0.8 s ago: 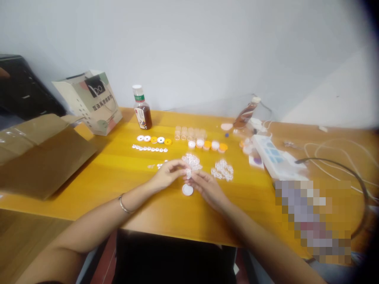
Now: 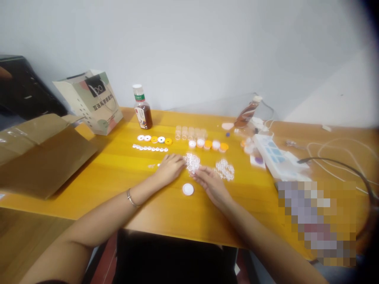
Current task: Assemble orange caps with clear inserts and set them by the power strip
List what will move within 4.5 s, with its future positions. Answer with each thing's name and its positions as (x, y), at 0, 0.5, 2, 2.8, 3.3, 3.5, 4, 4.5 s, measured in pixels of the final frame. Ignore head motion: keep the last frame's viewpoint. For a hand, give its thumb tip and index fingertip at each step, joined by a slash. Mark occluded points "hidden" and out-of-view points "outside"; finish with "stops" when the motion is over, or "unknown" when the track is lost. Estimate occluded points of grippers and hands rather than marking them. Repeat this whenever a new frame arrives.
left hand: (185, 166)/(187, 164) (183, 162)/(184, 162) (187, 169)/(190, 165) (190, 173)/(191, 172) (187, 169)/(188, 169) (187, 168)/(187, 168) (187, 168)/(188, 166) (189, 171)/(190, 168)
right hand: (196, 170)/(198, 170) (194, 173)/(197, 173) (192, 174)/(192, 173) (193, 173)/(192, 172) (192, 174)/(192, 174) stops

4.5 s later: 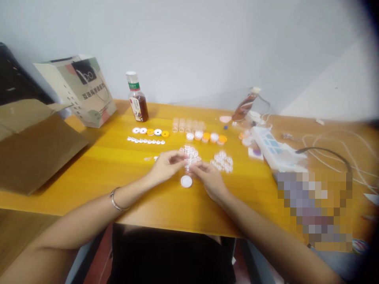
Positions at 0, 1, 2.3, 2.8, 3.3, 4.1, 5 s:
small clear insert: (188, 166) (188, 174) (188, 174) (187, 172) stops
clear plastic cover: (175, 127) (175, 127) (175, 127) (175, 127) (175, 127) (180, 139) (187, 169)
left hand: (188, 162)/(188, 159) (185, 174)/(191, 175) unknown
right hand: (189, 166)/(190, 168) (184, 182)/(189, 176) (186, 181)/(187, 174) (185, 178)/(188, 174) (185, 179)/(187, 174) stops

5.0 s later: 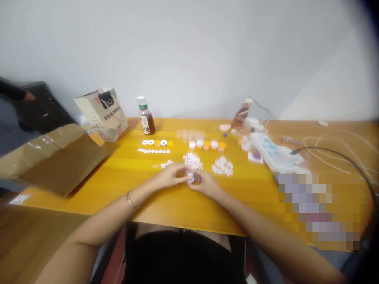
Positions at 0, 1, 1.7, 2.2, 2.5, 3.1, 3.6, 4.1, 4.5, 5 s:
orange cap with white liner: (190, 178) (186, 153) (191, 161) (190, 164) (190, 164) (190, 167) (188, 169) (188, 169) (190, 166) (191, 165)
small clear insert: (190, 175) (186, 145) (191, 155) (191, 159) (191, 159) (190, 161) (189, 163) (187, 163) (190, 162) (191, 159)
clear plastic cover: (189, 173) (185, 142) (191, 152) (191, 157) (191, 157) (190, 160) (189, 161) (187, 161) (190, 160) (191, 158)
left hand: (191, 179)/(193, 172) (184, 141)/(193, 130) (184, 153)/(192, 145) (190, 160)/(189, 154) (188, 159)/(190, 152) (188, 161)/(186, 156) (186, 159)/(189, 154) (189, 160)/(190, 154) (190, 160)/(191, 153) (191, 168)/(197, 159)
right hand: (189, 183)/(189, 178) (187, 152)/(180, 150) (191, 161)/(186, 163) (187, 167)/(185, 164) (188, 165)/(185, 164) (187, 169)/(185, 167) (193, 167)/(185, 168) (192, 166)/(186, 168) (188, 167)/(186, 161) (193, 163)/(190, 157)

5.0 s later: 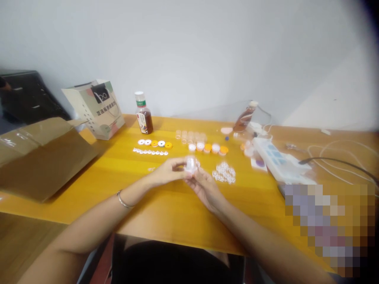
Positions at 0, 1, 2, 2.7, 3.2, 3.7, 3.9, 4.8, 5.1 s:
crumpled white plastic packet: (258, 163) (258, 163) (258, 163) hidden hidden hidden hidden (254, 155) (254, 155)
left hand: (191, 175)/(198, 165) (193, 172)/(198, 169) (187, 164)/(196, 159) (192, 192)/(203, 181) (188, 221)/(203, 204) (188, 219)/(203, 204) (188, 219)/(203, 204) (160, 161)/(162, 163) (135, 149)/(138, 145)
right hand: (194, 171)/(190, 163) (200, 166)/(192, 167) (194, 167)/(187, 170) unknown

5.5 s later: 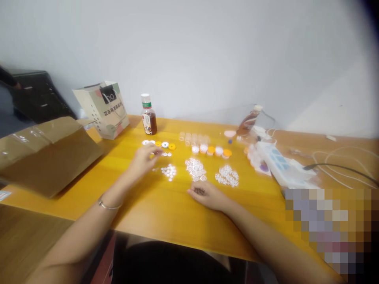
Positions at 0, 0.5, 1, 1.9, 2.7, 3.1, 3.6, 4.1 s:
small white round fitting: (156, 162) (185, 187) (185, 187) hidden hidden hidden hidden hidden
white disc with center hole: (146, 143) (146, 143) (146, 143) (186, 185) stops
tiny metal pin: hidden hidden hidden hidden hidden (154, 166) (180, 179) (187, 183)
left hand: (160, 154)/(162, 154) (184, 178)/(185, 174) (138, 139)/(139, 139) (185, 191)/(189, 180) (151, 169)/(152, 168) (150, 169)/(152, 170) (178, 180)/(178, 180) (184, 186)/(185, 186)
right hand: (189, 190)/(198, 197) (193, 185)/(199, 192) (193, 185)/(200, 192) (194, 182)/(198, 190) (193, 181)/(200, 191) (193, 181)/(200, 191) (190, 185)/(191, 185) (188, 190)/(187, 185)

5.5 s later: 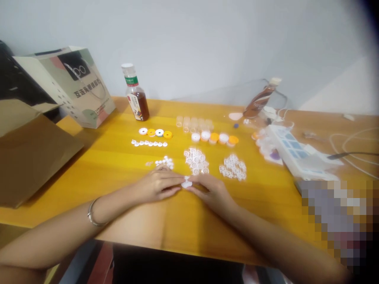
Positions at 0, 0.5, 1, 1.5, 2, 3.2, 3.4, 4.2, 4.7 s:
tiny white plastic piece: hidden hidden hidden hidden (171, 162) (188, 180) (188, 180) (187, 184) (186, 184)
left hand: (178, 189)/(189, 182) (178, 190)/(189, 184) (179, 191)/(190, 184) (178, 186)/(186, 180) (172, 166)/(172, 164) (184, 184)/(189, 183) (183, 183)/(187, 183) (179, 185)/(189, 182) (168, 178)/(170, 177)

